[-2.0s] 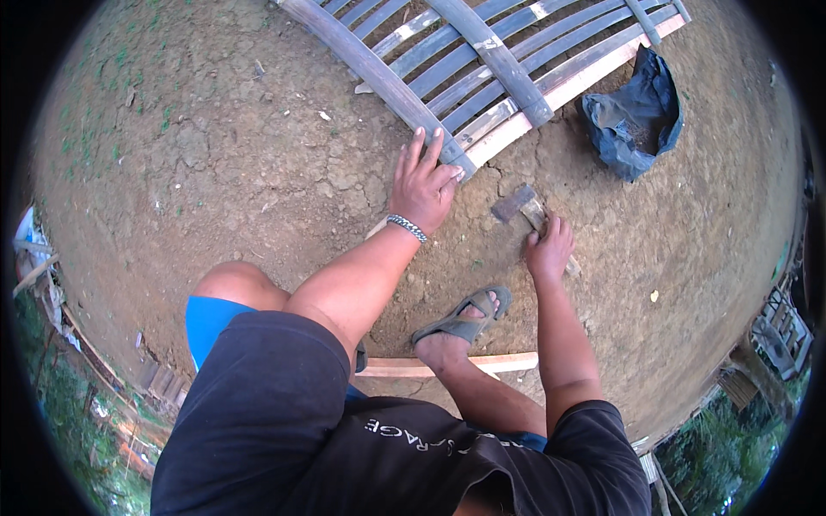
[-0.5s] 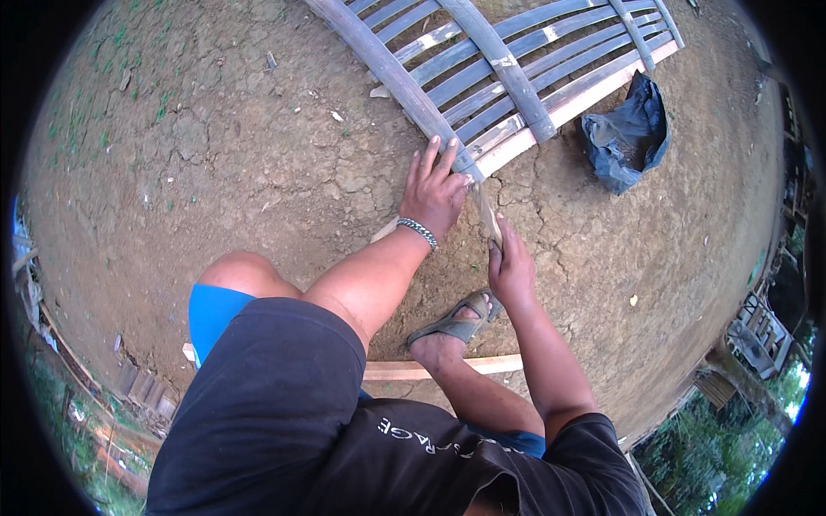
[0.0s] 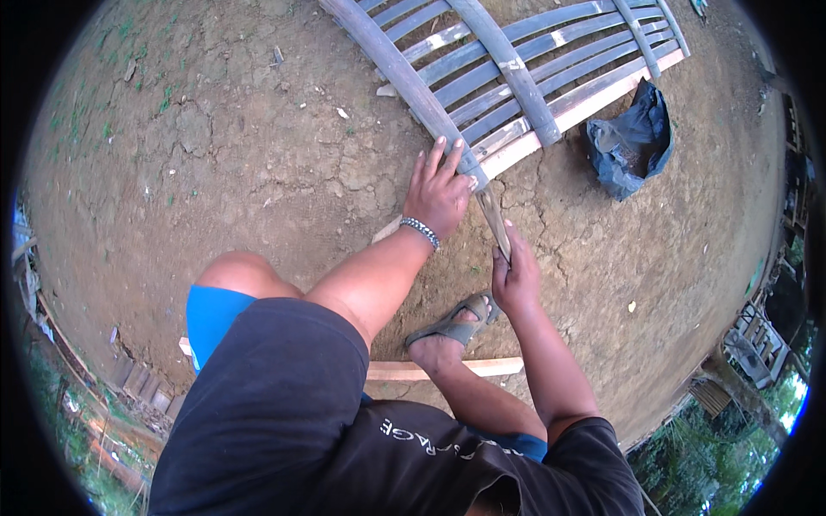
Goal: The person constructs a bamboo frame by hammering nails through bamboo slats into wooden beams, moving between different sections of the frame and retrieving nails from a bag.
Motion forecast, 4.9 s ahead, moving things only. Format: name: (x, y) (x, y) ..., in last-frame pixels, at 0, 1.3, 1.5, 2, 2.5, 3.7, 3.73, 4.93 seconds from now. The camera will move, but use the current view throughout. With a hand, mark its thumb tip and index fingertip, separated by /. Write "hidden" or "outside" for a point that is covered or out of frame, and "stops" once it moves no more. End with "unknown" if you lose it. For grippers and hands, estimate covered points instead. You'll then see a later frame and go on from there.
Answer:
hatchet with wooden handle: (497, 228) (503, 238) (514, 230) (501, 233) (512, 240) (506, 230) (496, 222) (501, 223)
left hand: (462, 190)/(465, 186) (477, 203)/(465, 184) (475, 197)/(464, 182) (471, 186)/(464, 183) stops

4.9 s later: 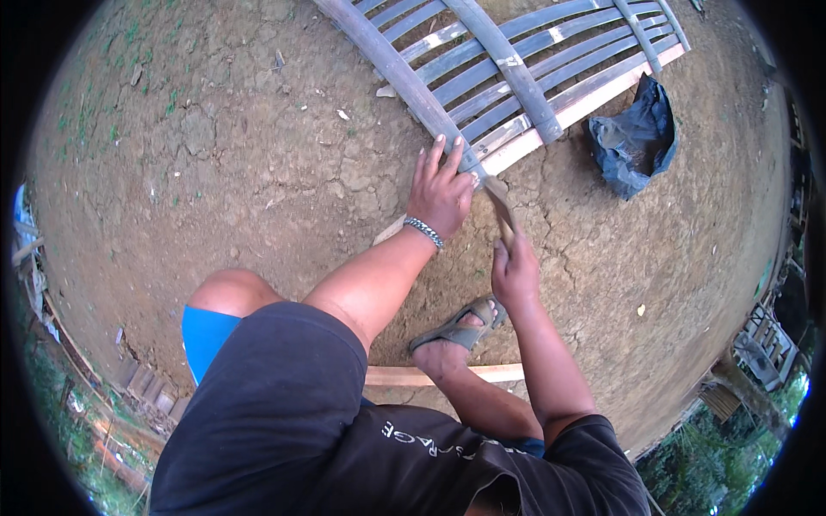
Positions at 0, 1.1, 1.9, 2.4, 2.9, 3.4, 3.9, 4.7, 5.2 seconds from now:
hatchet with wooden handle: (505, 223) (522, 230) (502, 217) (512, 227) (511, 222) (500, 219) (523, 254) (469, 262) (444, 284)
left hand: (469, 185)/(463, 183) (470, 186)/(470, 181) (471, 186)/(469, 183) (471, 188)/(471, 182) (469, 188)/(468, 183) (469, 188)/(470, 181) (471, 188)/(470, 181) (451, 205)/(462, 124) (395, 123)/(449, 68)
right hand: (501, 244)/(511, 216) (504, 239)/(514, 211) (502, 242)/(511, 213) (500, 245)/(512, 218) (500, 244)/(511, 214) (498, 244)/(509, 215) (501, 246)/(516, 217) (466, 256)/(471, 252) (448, 268)/(446, 268)

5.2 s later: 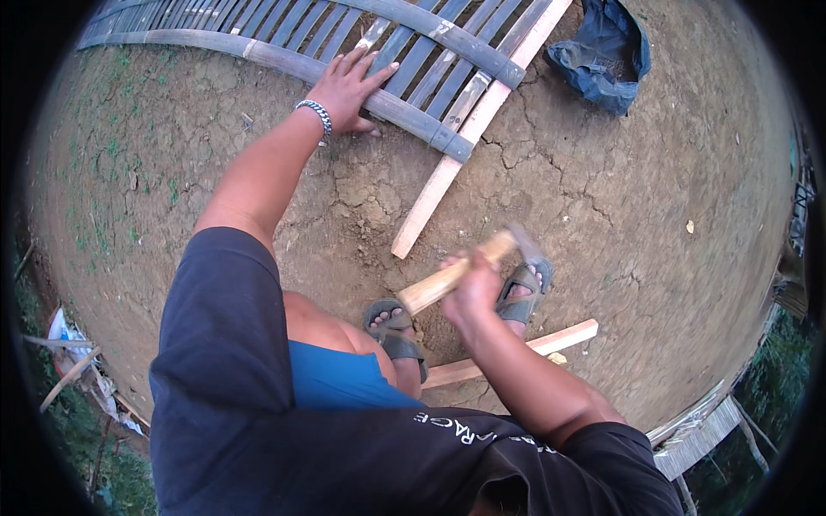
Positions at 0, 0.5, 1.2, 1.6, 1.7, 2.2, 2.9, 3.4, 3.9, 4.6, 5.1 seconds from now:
hatchet with wooden handle: (472, 264) (496, 270) (475, 259) (440, 250) (450, 248) (437, 244) (739, 331) (647, 312) (602, 264) (509, 208) (533, 183)
left hand: (369, 132)/(393, 63) (318, 57)/(288, 99) (319, 55)/(303, 89) (319, 55)/(300, 84) (319, 57)/(300, 86) (319, 57)/(301, 89) (340, 65)/(338, 80) (281, 44)/(287, 81) (281, 48)/(278, 87) stops
right hand: (471, 248)/(470, 249) (493, 255)/(493, 258) (469, 242)/(468, 245) (435, 230)/(432, 231) (447, 234)/(444, 235) (430, 223)/(430, 224) (736, 316)/(731, 318) (640, 311)/(640, 312) (592, 283)/(600, 265) (531, 224)/(519, 190) (527, 199)/(532, 182)

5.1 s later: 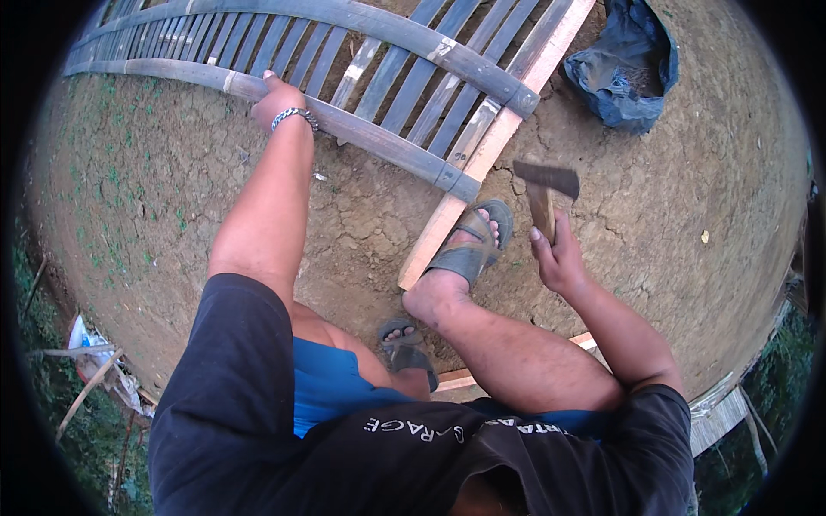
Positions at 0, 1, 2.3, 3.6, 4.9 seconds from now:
hatchet with wooden handle: (543, 213) (506, 237) (512, 231) (505, 219) (690, 352)
left hand: (268, 72)/(273, 110) (272, 72)/(271, 108) (272, 71)/(271, 107) (271, 69)/(270, 104) (336, 82)/(322, 112)
right hand: (536, 231)/(542, 211) (501, 214)/(494, 219) (533, 253)/(515, 228) (534, 238)/(518, 211) (681, 368)/(688, 358)

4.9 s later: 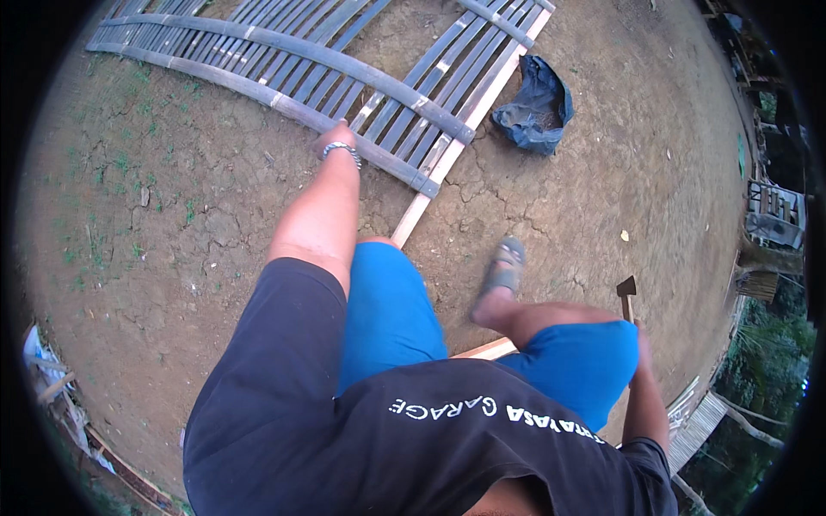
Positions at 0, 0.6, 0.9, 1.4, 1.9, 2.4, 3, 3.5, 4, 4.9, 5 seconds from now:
hatchet with wooden handle: (629, 310) (546, 209) (538, 194) (547, 196) (547, 196) (547, 196) (547, 196) (547, 196) (532, 197) (647, 159) (644, 154)
small bunch of nails: hidden hidden hidden hidden (523, 119) (541, 127) (524, 180) (506, 195) (491, 165) (509, 39) (511, 40)
left hand: (350, 120)/(332, 142) (396, 173)/(382, 180) (391, 176)/(373, 183) (392, 182)/(354, 194) (407, 220)/(373, 223) (413, 207)/(396, 205) (529, 186)/(518, 174) (510, 202)/(504, 196) (503, 166)/(497, 167) (517, 43)/(510, 41) (519, 43)/(512, 42)
right hand: (626, 330)/(631, 324) (547, 230)/(548, 216) (539, 218)/(539, 198) (544, 137)/(548, 129) (527, 125)/(524, 123) (540, 128)/(539, 123) (529, 178)/(526, 174) (512, 195)/(509, 193) (534, 218)/(535, 199) (641, 178)/(646, 171) (637, 174)/(641, 166)

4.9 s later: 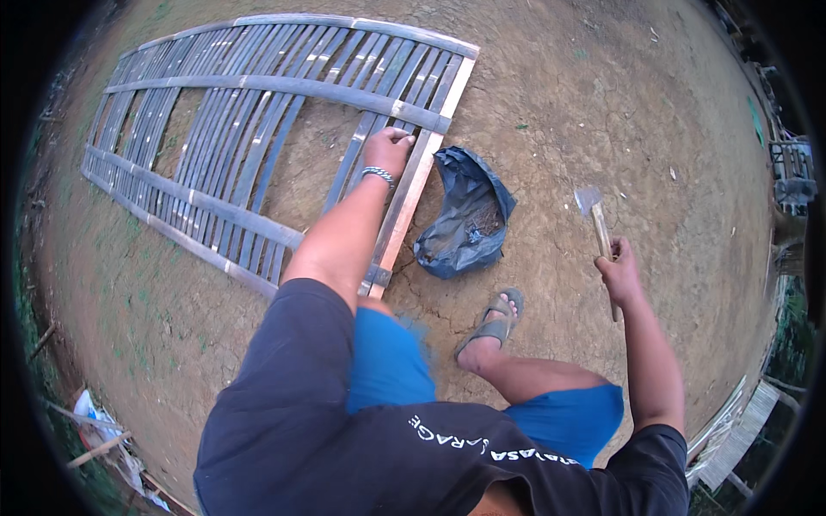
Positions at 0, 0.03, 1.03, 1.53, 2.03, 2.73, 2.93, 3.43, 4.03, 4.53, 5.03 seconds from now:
hatchet with wooden handle: (603, 239) (597, 234) (490, 171) (474, 122) (475, 120) (465, 131) (481, 121) (479, 124) (477, 109) (501, 96) (463, 134)
small bunch of nails: (401, 137) (406, 135) (434, 114) (439, 117) (440, 119) (439, 119) (440, 119) hidden hidden hidden hidden
left hand: (411, 139)/(405, 138) (415, 136)/(410, 135) (441, 116)/(436, 115) (444, 119)/(439, 117) (444, 120)/(440, 119) (444, 120)/(441, 119) (442, 122)/(439, 117) (435, 137)/(424, 114) (438, 140)/(425, 116) unknown
right hand: (598, 262)/(608, 247) (592, 259)/(601, 243) (483, 189)/(480, 186) (476, 145)/(482, 130) (478, 142)/(483, 127) (477, 149)/(482, 134) (483, 144)/(490, 131) (486, 153)/(492, 137) (484, 142)/(491, 123) (486, 136)/(491, 115) (479, 158)/(484, 141)

